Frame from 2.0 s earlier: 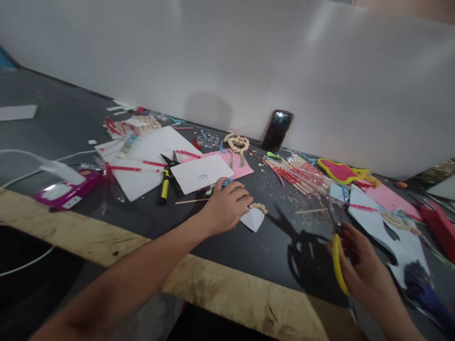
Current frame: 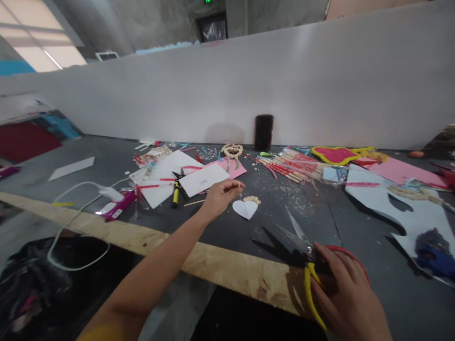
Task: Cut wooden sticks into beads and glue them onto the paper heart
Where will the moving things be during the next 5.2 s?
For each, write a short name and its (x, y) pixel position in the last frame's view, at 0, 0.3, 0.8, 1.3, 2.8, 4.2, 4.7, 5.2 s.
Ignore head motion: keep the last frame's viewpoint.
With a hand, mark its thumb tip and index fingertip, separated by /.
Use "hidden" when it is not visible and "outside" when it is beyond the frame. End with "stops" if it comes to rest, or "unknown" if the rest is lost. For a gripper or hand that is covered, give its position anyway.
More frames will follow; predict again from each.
scissors with red and yellow handles: (313, 259) (309, 256) (307, 255) (305, 255) (304, 255) (279, 220) stops
short wooden stick: (239, 190) (239, 192) (240, 196) (244, 191) (249, 197) stops
left hand: (243, 189)/(244, 189) (241, 188)/(242, 189) (240, 194)/(240, 194) (246, 193)/(247, 191) (250, 199)/(252, 197) stops
right hand: (312, 273)/(315, 245) (310, 273)/(313, 244) (309, 272)/(311, 244) (309, 273)/(311, 245) (307, 273)/(308, 245) (289, 228)/(280, 212) stops

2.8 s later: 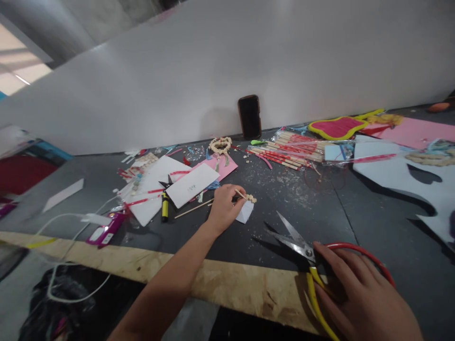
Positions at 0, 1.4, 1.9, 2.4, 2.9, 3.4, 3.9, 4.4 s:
scissors with red and yellow handles: (312, 258) (279, 218) (277, 216) (277, 215) (277, 218) (318, 243) (306, 293) (311, 327)
short wooden stick: (242, 196) (244, 199) (244, 199) (244, 198) (243, 197) (229, 204) (247, 269) (264, 297)
left hand: (244, 198)/(245, 196) (244, 199)/(246, 198) (244, 199)/(246, 198) (244, 199)/(246, 198) (244, 199)/(246, 197) (248, 205)/(239, 202) (281, 275)/(264, 265) (293, 309)/(271, 292)
right hand: (318, 279)/(316, 245) (292, 226)/(279, 208) (290, 225)/(277, 207) (289, 225)/(276, 207) (289, 228)/(276, 210) (313, 261)/(307, 228) (301, 322)/(298, 274) outside/(301, 303)

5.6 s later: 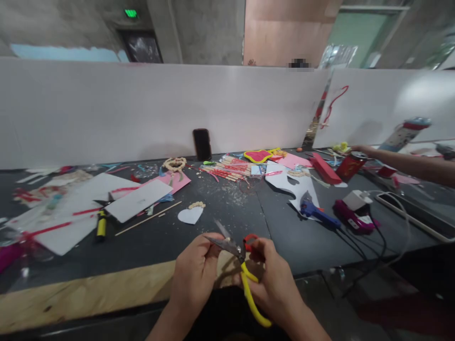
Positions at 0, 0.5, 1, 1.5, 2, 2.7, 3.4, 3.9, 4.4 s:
scissors with red and yellow handles: (242, 257) (236, 255) (228, 250) (232, 251) (235, 242) stops
short wooden stick: (217, 242) (215, 243) (205, 243) (207, 246) (210, 234) (208, 241) (211, 239) (210, 240) (207, 244)
left hand: (216, 242)/(223, 241) (211, 245)/(216, 242) (199, 243)/(207, 239) (206, 246)/(210, 251) (208, 234)/(214, 233) (214, 241)/(219, 246) (213, 240)/(220, 238) (215, 234)/(220, 237) (213, 246)/(220, 247)
right hand: (242, 274)/(247, 245) (234, 267)/(240, 254) (228, 265)/(233, 247) (231, 264)/(234, 245) (237, 252)/(236, 236) (236, 249)/(238, 239) (239, 255)/(239, 240) (238, 248)/(239, 238) (237, 258)/(237, 242)

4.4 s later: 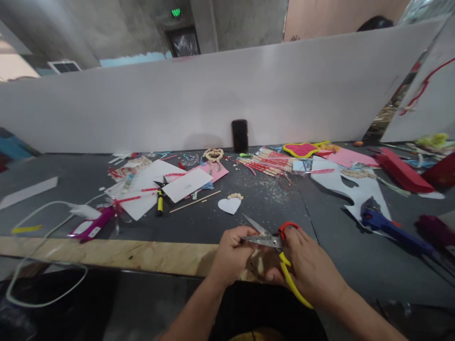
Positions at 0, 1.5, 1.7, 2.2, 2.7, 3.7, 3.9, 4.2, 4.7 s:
scissors with red and yellow handles: (279, 243) (294, 213) (300, 215) (281, 237) (281, 244) stops
short wooden stick: (252, 241) (243, 211) (239, 215) (253, 223) (253, 228) (255, 237) stops
left hand: (257, 243)/(266, 246) (248, 207)/(250, 212) (246, 213)/(248, 214) (260, 221)/(260, 224) (260, 226)/(261, 233) (263, 231)/(263, 246) (260, 229)/(263, 237) (257, 231)/(263, 238) (259, 236)/(263, 250)
right hand: (281, 261)/(281, 244) (290, 217)/(297, 214) (295, 221)/(304, 213) (282, 257)/(284, 240) (281, 255)/(283, 245) (286, 256)/(278, 242) (286, 253)/(279, 238) (277, 257)/(279, 239) (281, 255)/(279, 242)

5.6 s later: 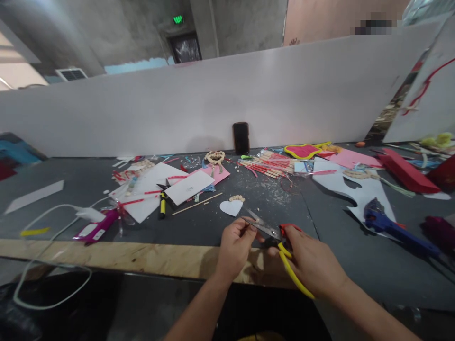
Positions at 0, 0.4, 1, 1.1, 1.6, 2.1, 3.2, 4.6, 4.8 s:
scissors with red and yellow handles: (279, 237) (280, 243) (278, 239) (277, 237) (278, 236) (279, 239) (296, 211) (306, 204) (305, 206)
short wooden stick: (252, 225) (256, 233) (254, 222) (254, 222) (254, 228) (255, 226) (239, 165) (256, 205) (252, 203)
left hand: (257, 222)/(259, 228) (263, 229)/(264, 244) (259, 221)/(260, 236) (257, 221)/(260, 233) (260, 227)/(258, 237) (261, 223)/(261, 233) (243, 168)/(243, 169) (256, 205)/(260, 209) (252, 206)/(258, 207)
right hand: (277, 248)/(281, 237) (277, 259)/(279, 241) (272, 246)/(277, 249) (270, 244)/(277, 252) (278, 255)/(281, 236) (275, 245)/(279, 241) (300, 219)/(301, 210) (303, 211)/(310, 206) (302, 213)/(308, 205)

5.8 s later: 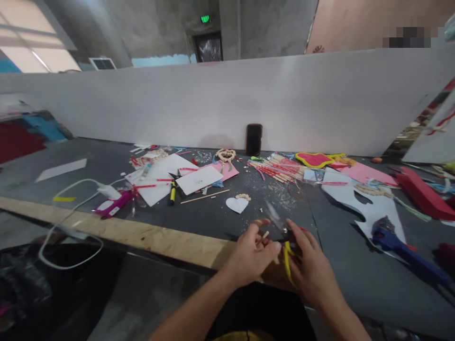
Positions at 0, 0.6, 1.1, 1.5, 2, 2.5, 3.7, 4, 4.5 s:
scissors with red and yellow handles: (287, 236) (276, 253) (274, 254) (274, 256) (277, 255) stops
short wooden stick: (265, 235) (250, 237) (248, 238) (249, 239) (250, 238) (254, 241) (256, 239) (256, 236) (258, 242)
left hand: (277, 243)/(273, 230) (256, 236)/(258, 241) (254, 237)/(255, 247) (256, 238)/(256, 249) (258, 237)/(260, 242) (264, 244)/(264, 249) (268, 238)/(266, 245) (264, 235)/(265, 236) (264, 246)/(265, 246)
right hand: (290, 250)/(287, 223) (272, 273)/(274, 241) (266, 279)/(269, 240) (270, 268)/(269, 240) (270, 271)/(272, 242) (268, 270)/(273, 242) (275, 257)/(276, 249) (274, 255)/(276, 248) (269, 264)/(275, 240)

